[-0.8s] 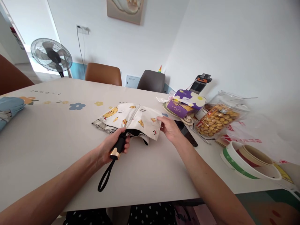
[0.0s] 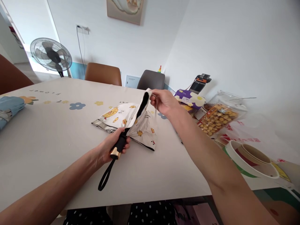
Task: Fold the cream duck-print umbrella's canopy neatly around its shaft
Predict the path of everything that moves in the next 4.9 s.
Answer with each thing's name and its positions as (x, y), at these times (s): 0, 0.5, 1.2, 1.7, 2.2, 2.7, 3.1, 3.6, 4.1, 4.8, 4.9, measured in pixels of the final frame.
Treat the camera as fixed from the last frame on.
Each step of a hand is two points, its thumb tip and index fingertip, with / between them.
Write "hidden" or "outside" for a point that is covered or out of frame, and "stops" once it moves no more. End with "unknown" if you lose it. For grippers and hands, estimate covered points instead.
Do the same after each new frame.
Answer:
cream duck-print umbrella: (132, 122) (126, 123) (123, 123) (123, 121) (126, 120) (128, 122) (125, 121) (122, 122) (120, 122) (129, 124) (130, 125)
right hand: (149, 93)/(152, 92) (120, 92)/(119, 90) (111, 98)/(112, 94) (154, 118)/(154, 120) (158, 119)/(160, 123) (155, 122)/(151, 121) (153, 102)/(153, 103) (112, 99)/(110, 101) (111, 92)/(112, 94) (138, 105)/(135, 109) (137, 106)/(135, 109)

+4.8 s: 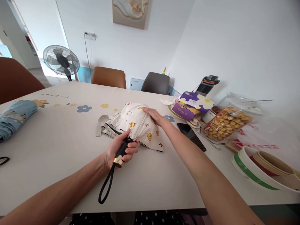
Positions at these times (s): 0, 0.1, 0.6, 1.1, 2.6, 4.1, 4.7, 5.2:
cream duck-print umbrella: (135, 128) (136, 128) (138, 131) (138, 132) (148, 132) (150, 142) (152, 145) (151, 141)
left hand: (130, 131)/(137, 139) (132, 131)/(138, 141) (138, 136)/(135, 147) (144, 145)/(133, 152) (145, 147)/(138, 151) (150, 151)/(140, 163) (153, 155)/(144, 171) (153, 155)/(143, 165)
right hand: (143, 108)/(140, 112) (142, 109)/(141, 113) (146, 113)/(150, 117) (145, 105)/(148, 111) (182, 120)/(182, 131) (172, 120)/(169, 123) (168, 122)/(168, 127) (181, 114)/(173, 118)

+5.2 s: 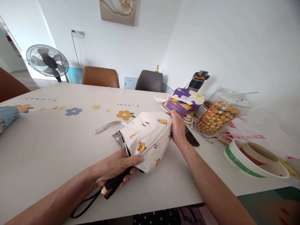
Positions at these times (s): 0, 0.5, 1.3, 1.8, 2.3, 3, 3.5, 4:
cream duck-print umbrella: (143, 141) (135, 126) (129, 129) (129, 128) (128, 128) (122, 130) (121, 128) (120, 124)
left hand: (145, 156)/(135, 167) (133, 138)/(126, 149) (129, 134)/(125, 142) (128, 133)/(125, 140) (128, 133)/(127, 140) (125, 136)/(126, 141) (125, 131)/(125, 139) (124, 130)/(124, 138)
right hand: (172, 111)/(165, 115) (162, 116)/(152, 120) (166, 116)/(160, 126) (157, 123)/(157, 125) (156, 108)/(154, 110) (120, 101)/(117, 100) (104, 99)/(104, 101) (152, 121)/(155, 120)

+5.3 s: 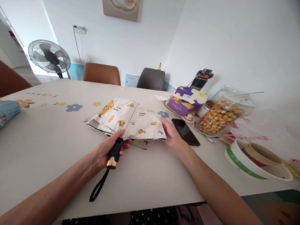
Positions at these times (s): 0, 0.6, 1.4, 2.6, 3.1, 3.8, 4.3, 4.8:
cream duck-print umbrella: (127, 123) (127, 124) (118, 124) (123, 124) (122, 125) (119, 122) (123, 123) (129, 122)
left hand: (127, 130)/(127, 134) (127, 132)/(127, 135) (122, 132)/(125, 137) (125, 129)/(124, 137) (125, 130)/(124, 138) (117, 128)/(117, 132) (124, 127)/(120, 143) (125, 130)/(123, 146)
right hand: (159, 119)/(155, 121) (160, 111)/(159, 114) (108, 97)/(112, 99) unknown

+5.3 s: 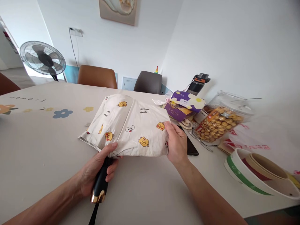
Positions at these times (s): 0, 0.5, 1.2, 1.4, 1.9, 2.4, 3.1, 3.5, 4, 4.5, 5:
cream duck-print umbrella: (122, 133) (123, 133) (121, 134) (119, 135) (110, 138) (109, 138) (117, 137) (120, 134) (120, 134) (121, 134) (123, 136)
left hand: (116, 143)/(119, 159) (116, 143)/(118, 159) (117, 143)/(117, 158) (116, 141)/(116, 156) (111, 140)/(117, 148) (116, 140)/(115, 150) (115, 140)/(120, 148) (114, 140)/(118, 154) (114, 140)/(114, 159) (116, 140)/(116, 153) (117, 143)/(116, 154)
right hand: (165, 123)/(161, 128) (170, 122)/(166, 130) (163, 120)/(161, 124) (153, 111)/(153, 115) (103, 104)/(104, 102) (93, 117)/(93, 115) (153, 122)/(155, 119) (154, 125)/(154, 126) (155, 125)/(154, 125) (153, 127)/(152, 129) (164, 121)/(163, 128)

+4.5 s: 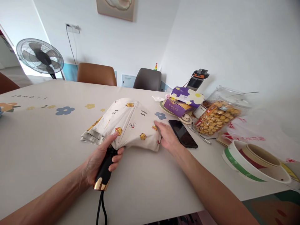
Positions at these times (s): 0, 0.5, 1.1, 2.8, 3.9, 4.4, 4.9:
cream duck-print umbrella: (123, 128) (125, 130) (124, 128) (125, 128) (125, 129) (122, 130) (116, 130)
left hand: (119, 133)/(120, 145) (120, 136)/(119, 147) (119, 135)/(118, 144) (120, 135)/(117, 146) (122, 136)/(119, 147) (125, 141)/(125, 148) (125, 140)/(121, 154)
right hand: (154, 121)/(153, 123) (165, 115)/(164, 122) (160, 117)/(156, 119) unknown

